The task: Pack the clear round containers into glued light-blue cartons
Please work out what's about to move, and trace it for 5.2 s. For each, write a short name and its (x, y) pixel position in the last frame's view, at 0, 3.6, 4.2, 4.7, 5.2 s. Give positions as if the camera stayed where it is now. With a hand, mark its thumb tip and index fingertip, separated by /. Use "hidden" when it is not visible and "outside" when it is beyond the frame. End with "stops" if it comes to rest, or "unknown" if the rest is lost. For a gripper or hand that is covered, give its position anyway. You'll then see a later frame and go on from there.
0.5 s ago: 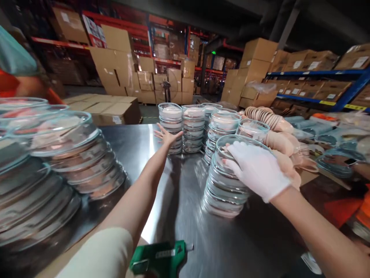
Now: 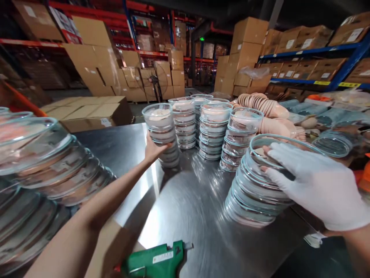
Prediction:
green hot glue gun: (157, 261) outside outside outside outside
brown cardboard sheet: (119, 247) hidden outside outside outside
clear round container: (283, 161) (272, 165) stops
stack of clear round containers: (163, 135) (189, 142) stops
right hand: (267, 162)/(266, 155) outside outside outside unknown

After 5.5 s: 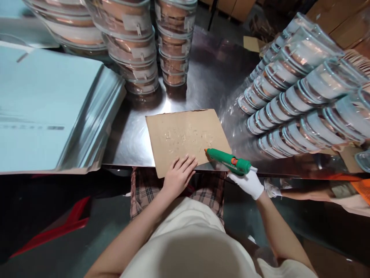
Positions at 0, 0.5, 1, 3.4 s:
green hot glue gun: (230, 162) (239, 139) (261, 137) (240, 150)
left hand: (193, 170)/(198, 161) (193, 170)/(198, 161) (196, 173)/(199, 162) outside
right hand: (227, 172)/(229, 172) (229, 146)/(230, 146) (249, 145)/(248, 143) (241, 161)/(241, 153)

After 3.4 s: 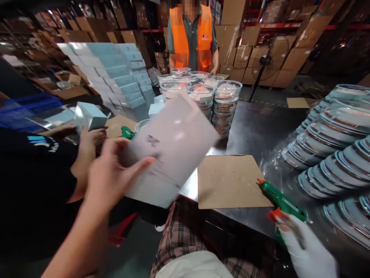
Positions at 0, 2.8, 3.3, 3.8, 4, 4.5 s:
light-blue carton: (171, 151) hidden hidden (225, 246) (226, 248) (221, 230)

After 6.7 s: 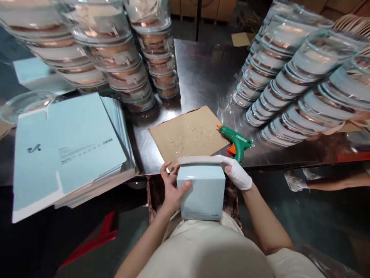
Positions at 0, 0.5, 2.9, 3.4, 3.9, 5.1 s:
green hot glue gun: (236, 141) (236, 141) (236, 141) (236, 141) (236, 141) (243, 137)
light-blue carton: (201, 189) (201, 191) hidden (211, 153) (190, 147) (196, 181)
clear round container: (353, 77) (353, 77) (365, 91) (274, 124) (187, 156) hidden
left hand: (189, 180)/(174, 163) (192, 184)/(193, 179) unknown
right hand: (224, 169)/(208, 161) (215, 185)/(209, 177) (357, 93)/outside unknown

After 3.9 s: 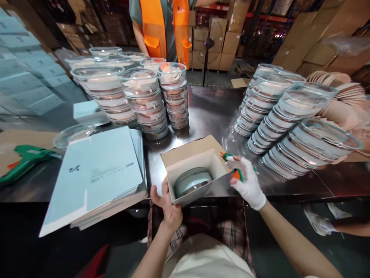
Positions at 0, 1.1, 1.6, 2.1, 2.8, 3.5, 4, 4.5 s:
green hot glue gun: (232, 164) (244, 166) (239, 201) (234, 196) (235, 167) stops
light-blue carton: (195, 174) (202, 208) (207, 210) (204, 209) (202, 210) (202, 211) (201, 213) (197, 216)
right hand: (234, 181)/(231, 160) (244, 175)/(247, 179) (229, 209)/(231, 206) (230, 207)/(233, 205) (232, 174)/(234, 174) (218, 207)/(207, 193) (216, 208)/(201, 196) (216, 195)/(215, 185)

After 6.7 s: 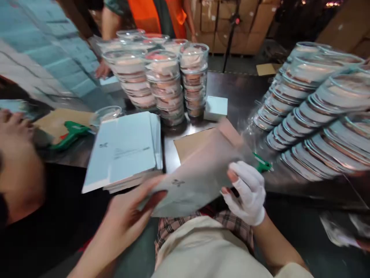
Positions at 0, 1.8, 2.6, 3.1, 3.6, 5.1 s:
green hot glue gun: (261, 164) (261, 164) (260, 163) (259, 173) (257, 185) (260, 169)
light-blue carton: (197, 176) (216, 201) (211, 199) (215, 203) (212, 198) (215, 217)
left hand: (157, 199)/(157, 181) (207, 216)/(201, 200) (205, 192)/(202, 186) (215, 191)/(212, 184) (207, 190)/(203, 183) (203, 188)/(201, 187)
right hand: (228, 189)/(234, 174) (236, 198)/(243, 192) (259, 174)/(263, 176) unknown

